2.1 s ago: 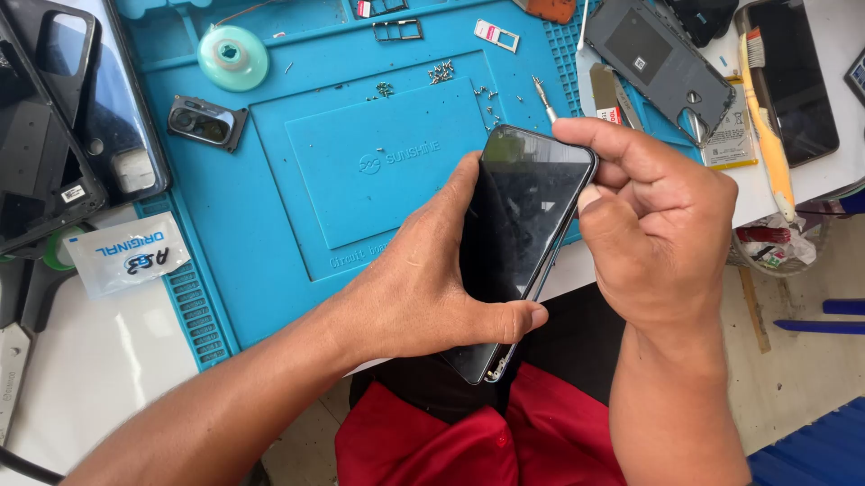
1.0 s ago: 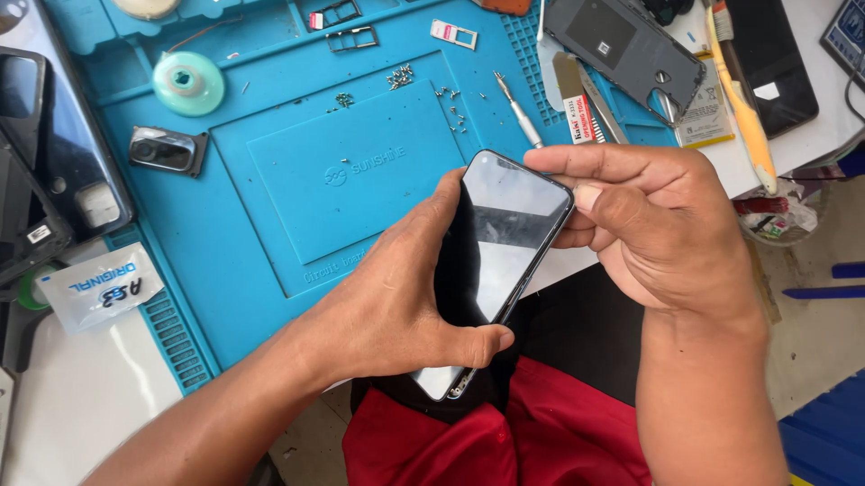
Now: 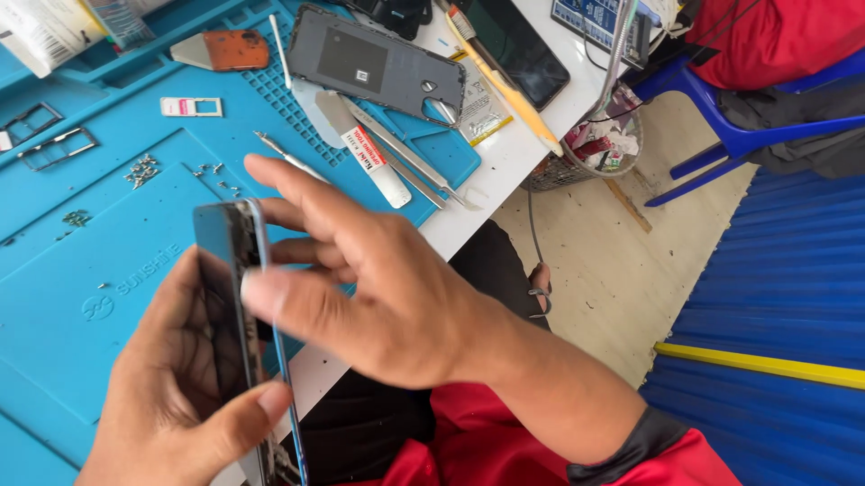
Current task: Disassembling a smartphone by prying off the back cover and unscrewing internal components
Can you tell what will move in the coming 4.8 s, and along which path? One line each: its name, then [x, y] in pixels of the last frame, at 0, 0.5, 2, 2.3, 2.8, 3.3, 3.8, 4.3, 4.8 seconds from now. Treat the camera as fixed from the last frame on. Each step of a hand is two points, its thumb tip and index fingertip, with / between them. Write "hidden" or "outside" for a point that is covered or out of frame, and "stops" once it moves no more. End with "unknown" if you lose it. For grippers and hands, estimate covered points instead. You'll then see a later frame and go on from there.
smartphone body with screen and battery: [232, 344] [127, 327] [148, 328] [185, 350] [235, 365] [247, 370] [253, 380] [267, 376] [279, 360]
blue-edged phone midframe: [280, 351] [172, 299] [321, 196] [311, 241] [325, 271] [320, 267] [301, 258] [180, 260] [180, 260]
left hand: [276, 396]/[208, 245] [167, 350]/[152, 245] [139, 393]/[178, 239] [173, 402]/[227, 309] [229, 365]/[266, 340] [246, 371]/[267, 357] [253, 364]/[268, 359] [265, 368]/[285, 333] [282, 361]/[290, 323]
right hand: [264, 289]/[258, 159] [262, 455]/[224, 344] [427, 337]/[383, 299] [407, 313]/[364, 285] [404, 332]/[372, 311] [403, 333]/[377, 314] [391, 326]/[390, 277] [369, 364]/[354, 284] [308, 344]/[285, 277]

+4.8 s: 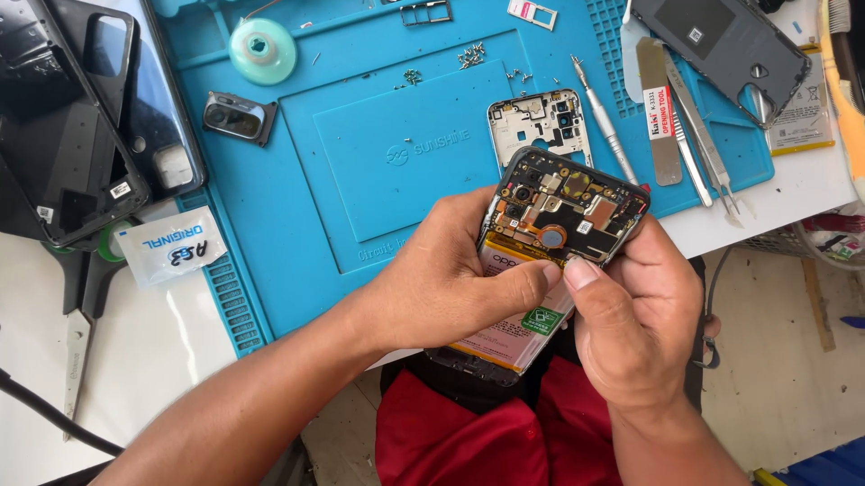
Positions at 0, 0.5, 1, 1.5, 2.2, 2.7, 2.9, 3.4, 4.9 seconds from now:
smartphone body with screen and battery: [537, 266] [537, 265] [515, 246] [451, 177] [417, 168] [413, 185] [410, 196] [411, 185] [451, 169]
blue-edged phone midframe: [543, 139] [543, 139] [543, 139] [543, 139] [546, 197] [547, 194] [550, 199] [558, 265] [614, 312]
left hand: [550, 268]/[562, 238] [551, 272]/[565, 239] [529, 236]/[540, 196] [409, 143]/[536, 130] [385, 131]/[495, 130] [382, 141]/[462, 123] [387, 153]/[447, 143] [375, 141]/[455, 119] [395, 136]/[493, 94]
right hand: [577, 266]/[569, 195] [573, 260]/[573, 189] [574, 270]/[578, 196] [515, 318]/[520, 222] [612, 285]/[612, 269] [608, 279]/[616, 276] [608, 282]/[622, 279] [627, 350]/[608, 336] [661, 410]/[575, 329]

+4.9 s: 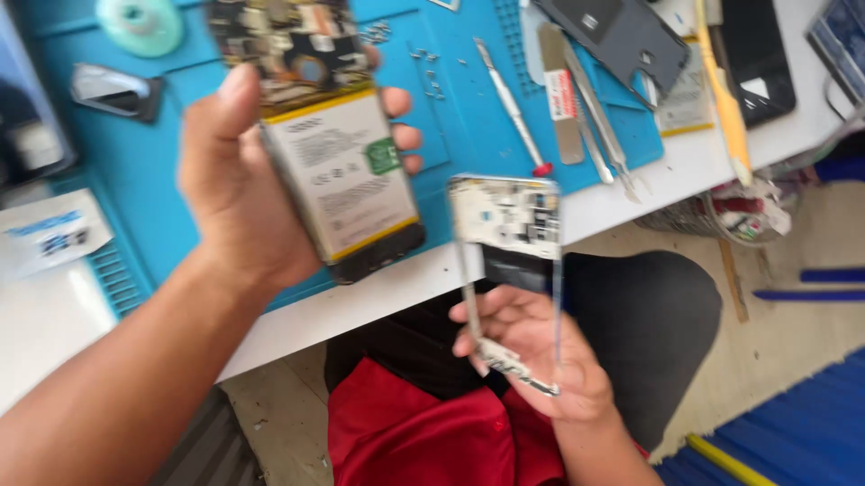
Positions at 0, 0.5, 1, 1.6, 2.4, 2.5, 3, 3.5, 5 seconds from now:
smartphone body with screen and battery: [324, 135] [338, 160] [343, 173] [352, 166] [358, 173] [356, 166] [360, 168] [365, 173] [365, 147]
blue-edged phone midframe: [511, 281] [432, 151] [362, 157] [368, 148] [371, 160] [370, 158] [379, 159] [384, 164] [378, 143]
left hand: [239, 92]/[373, 63] [194, 92]/[403, 94] [217, 92]/[409, 127] [280, 101]/[399, 90] [248, 96]/[403, 85] [239, 99]/[403, 83] [268, 96]/[405, 95] [326, 123]/[424, 127] [259, 94]/[398, 83]
right hand: [556, 371]/[487, 303] [417, 291]/[463, 197] [356, 283]/[406, 187] [346, 271]/[409, 172] [354, 284]/[420, 184] [353, 284]/[422, 184] [360, 281]/[423, 185] [359, 285]/[428, 186] [404, 304]/[375, 296]

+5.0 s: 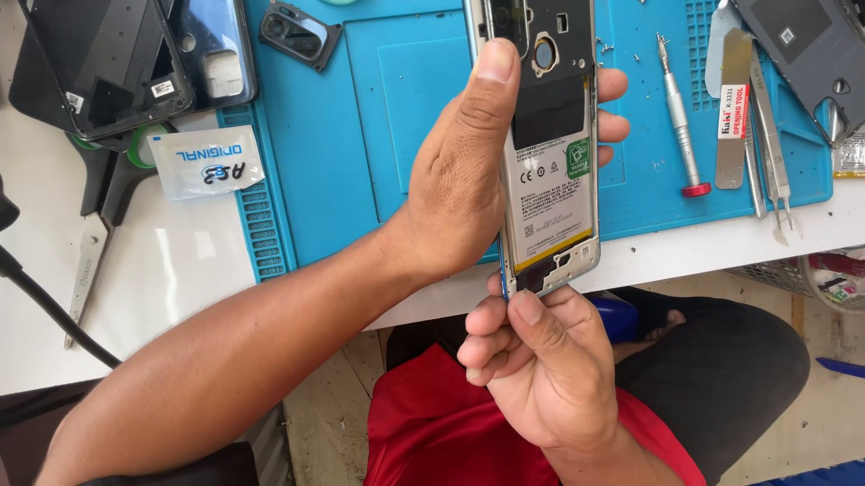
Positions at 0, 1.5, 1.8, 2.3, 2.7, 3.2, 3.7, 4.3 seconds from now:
smartphone body with screen and battery: [543, 132] [525, 127] [525, 121] [539, 129] [548, 130] [563, 120] [595, 151] [617, 197]
blue-edged phone midframe: [545, 130] [525, 124] [525, 119] [539, 126] [548, 127] [563, 117] [595, 148] [618, 195]
left hand: [496, 58]/[610, 69] [560, 99]/[611, 128] [551, 89]/[610, 120] [562, 87]/[609, 119] [554, 75]/[617, 129] [612, 140]/[626, 141] [626, 203]/[613, 189] [641, 273]/[647, 232]
right hand: [523, 302]/[489, 286] [498, 301]/[455, 308] [510, 290]/[474, 352] [535, 286]/[503, 285] [560, 283]/[557, 245] [581, 269]/[554, 227] [601, 290]/[569, 323] [642, 291]/[630, 313]

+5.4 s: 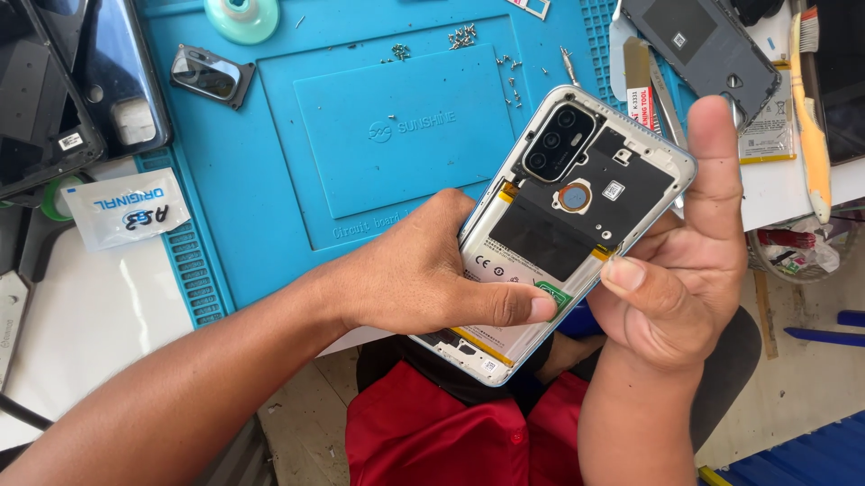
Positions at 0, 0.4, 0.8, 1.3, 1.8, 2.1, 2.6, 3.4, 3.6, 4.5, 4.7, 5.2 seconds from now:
smartphone body with screen and battery: [549, 239] [546, 243] [546, 246] [537, 260] [520, 293] [526, 290] [539, 280] [510, 317] [506, 318] [497, 334] [501, 334] [491, 349]
blue-edged phone midframe: [549, 236] [546, 240] [546, 243] [537, 259] [522, 291] [527, 289] [541, 278] [511, 315] [507, 316] [498, 333] [503, 332] [493, 348]
left hand: [550, 309]/[541, 290] [552, 309]/[550, 287] [552, 312]/[551, 290] [537, 323]/[512, 314] [511, 357]/[469, 339] [517, 351]/[486, 336] [549, 329]/[525, 301] [520, 365]/[519, 319] [517, 364]/[523, 319] [548, 306]/[477, 330] [552, 285]/[472, 322] [558, 313]/[467, 334]
right hand: [617, 264]/[709, 113] [638, 239]/[668, 130] [654, 222]/[633, 168] [685, 207]/[659, 212] [664, 257]/[627, 220] [674, 254]/[623, 227] [677, 233]/[686, 293] [630, 278]/[585, 243] [626, 269]/[591, 247] [589, 259]/[571, 267] [596, 265]/[571, 276] [606, 276]/[566, 294]

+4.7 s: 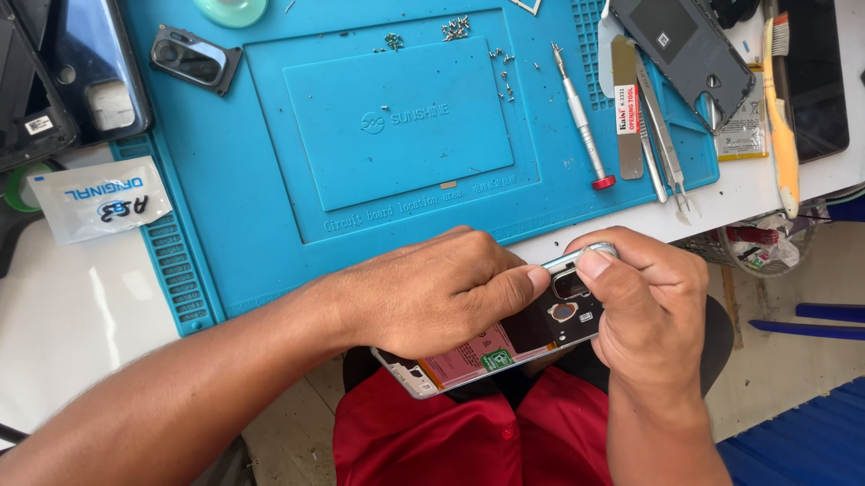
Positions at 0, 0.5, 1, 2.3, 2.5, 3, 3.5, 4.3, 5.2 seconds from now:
smartphone body with screen and battery: [497, 324] [488, 339] [561, 332] [549, 329] [547, 329] [594, 307] [596, 283] [598, 292] [605, 290]
blue-edged phone midframe: [499, 323] [490, 338] [565, 347] [549, 339] [547, 341] [600, 352] [619, 248] [609, 274] [612, 278]
left hand: [550, 274]/[469, 313] [556, 301]/[466, 324] [525, 398]/[511, 356] [559, 309]/[520, 374] [554, 316]/[517, 373] [532, 385]/[599, 264] [553, 315]/[602, 212] [568, 269]/[606, 237] [551, 292]/[534, 167]
right hand: [590, 255]/[564, 267] [600, 265]/[560, 284] [682, 329]/[630, 294] [676, 318]/[633, 296] [674, 320]/[631, 298] [715, 359]/[692, 245] [644, 349]/[642, 296] [624, 329]/[642, 291] [634, 337]/[675, 300]

